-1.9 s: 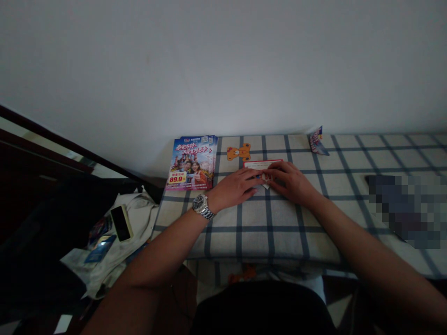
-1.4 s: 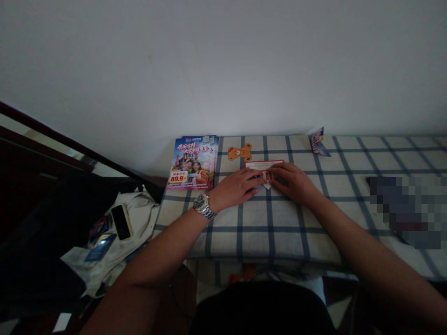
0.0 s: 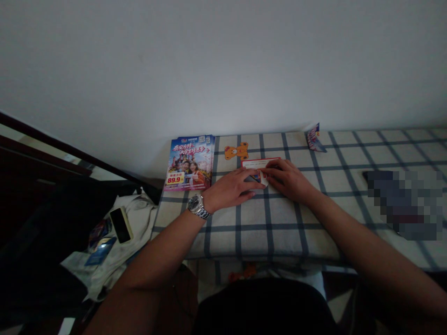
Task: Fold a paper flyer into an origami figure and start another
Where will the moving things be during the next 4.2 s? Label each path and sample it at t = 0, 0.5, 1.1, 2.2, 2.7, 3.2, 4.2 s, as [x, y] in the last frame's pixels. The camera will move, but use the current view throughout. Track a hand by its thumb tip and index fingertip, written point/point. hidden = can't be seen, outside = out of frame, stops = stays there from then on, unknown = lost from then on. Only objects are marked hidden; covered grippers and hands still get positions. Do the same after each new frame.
left hand: [254, 194]/[265, 189] [254, 194]/[266, 189] [254, 195]/[266, 188] [256, 197]/[264, 186] [257, 197]/[264, 186] [258, 198]/[265, 183] [259, 195]/[265, 178]

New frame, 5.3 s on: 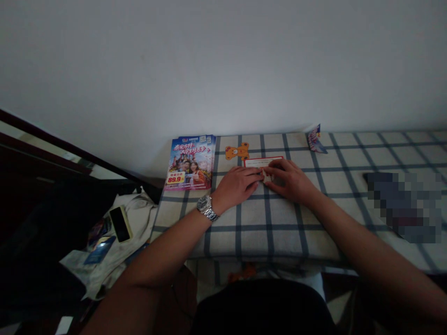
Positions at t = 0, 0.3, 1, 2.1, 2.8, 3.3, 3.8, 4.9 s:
left hand: [258, 183]/[265, 178] [258, 186]/[267, 179] [263, 180]/[263, 175] [262, 177]/[262, 177] [255, 175]/[260, 174] [257, 174]/[258, 173] [256, 173]/[258, 171] [247, 168]/[253, 164]

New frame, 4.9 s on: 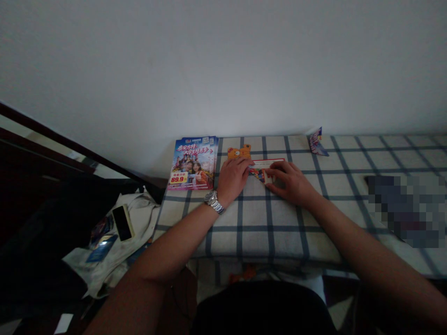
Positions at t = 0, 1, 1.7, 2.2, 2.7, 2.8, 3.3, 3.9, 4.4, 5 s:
partly folded colorful paper flyer: [263, 171] [261, 167] [259, 170] [260, 178] [260, 179] stops
left hand: [249, 169]/[256, 165] [259, 183]/[262, 174] [262, 188]/[267, 175] [264, 193]/[268, 181] stops
right hand: [268, 184]/[264, 172] [273, 181]/[265, 170] [271, 181]/[264, 174] [273, 178]/[267, 174] [277, 168]/[275, 167] [276, 167]/[275, 167] [272, 165]/[272, 166] [271, 169]/[272, 169] [270, 181]/[269, 172] [271, 195]/[268, 171]

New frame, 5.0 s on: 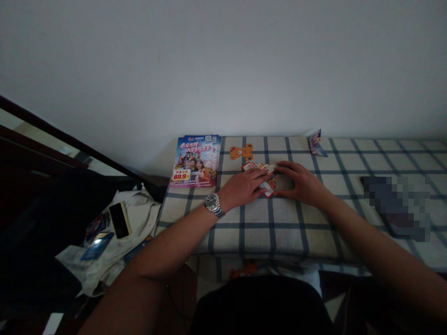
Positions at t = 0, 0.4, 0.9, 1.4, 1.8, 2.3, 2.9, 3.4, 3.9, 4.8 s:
partly folded colorful paper flyer: [262, 178] [262, 178] [261, 174] [261, 169] [258, 162] [265, 166] [266, 175] [269, 176] stops
left hand: [266, 190]/[272, 177] [267, 191]/[271, 178] [266, 189]/[271, 176] [268, 188]/[272, 173] [267, 183]/[268, 170] [268, 190]/[273, 176] [271, 192]/[273, 184] [265, 180]/[269, 168] [265, 180]/[265, 162] [267, 181]/[267, 176]
right hand: [275, 192]/[273, 170] [275, 182]/[272, 167] [277, 172]/[273, 168] [278, 171]/[274, 169] [273, 181]/[268, 179] [277, 172]/[272, 171] [274, 177]/[271, 169] [273, 179]/[272, 164] [274, 179]/[274, 162] [274, 180]/[271, 175]

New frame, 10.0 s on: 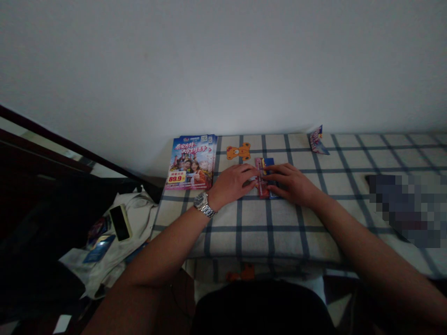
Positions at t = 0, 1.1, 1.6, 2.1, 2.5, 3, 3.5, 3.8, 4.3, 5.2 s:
right hand: [269, 188]/[262, 181] [269, 187]/[262, 180] [269, 187]/[262, 180] [269, 186]/[262, 180] [269, 187]/[262, 180] [270, 179]/[263, 176] [266, 176]/[265, 176] [266, 177]/[264, 177] [266, 176]/[263, 176] [266, 189]/[262, 178]

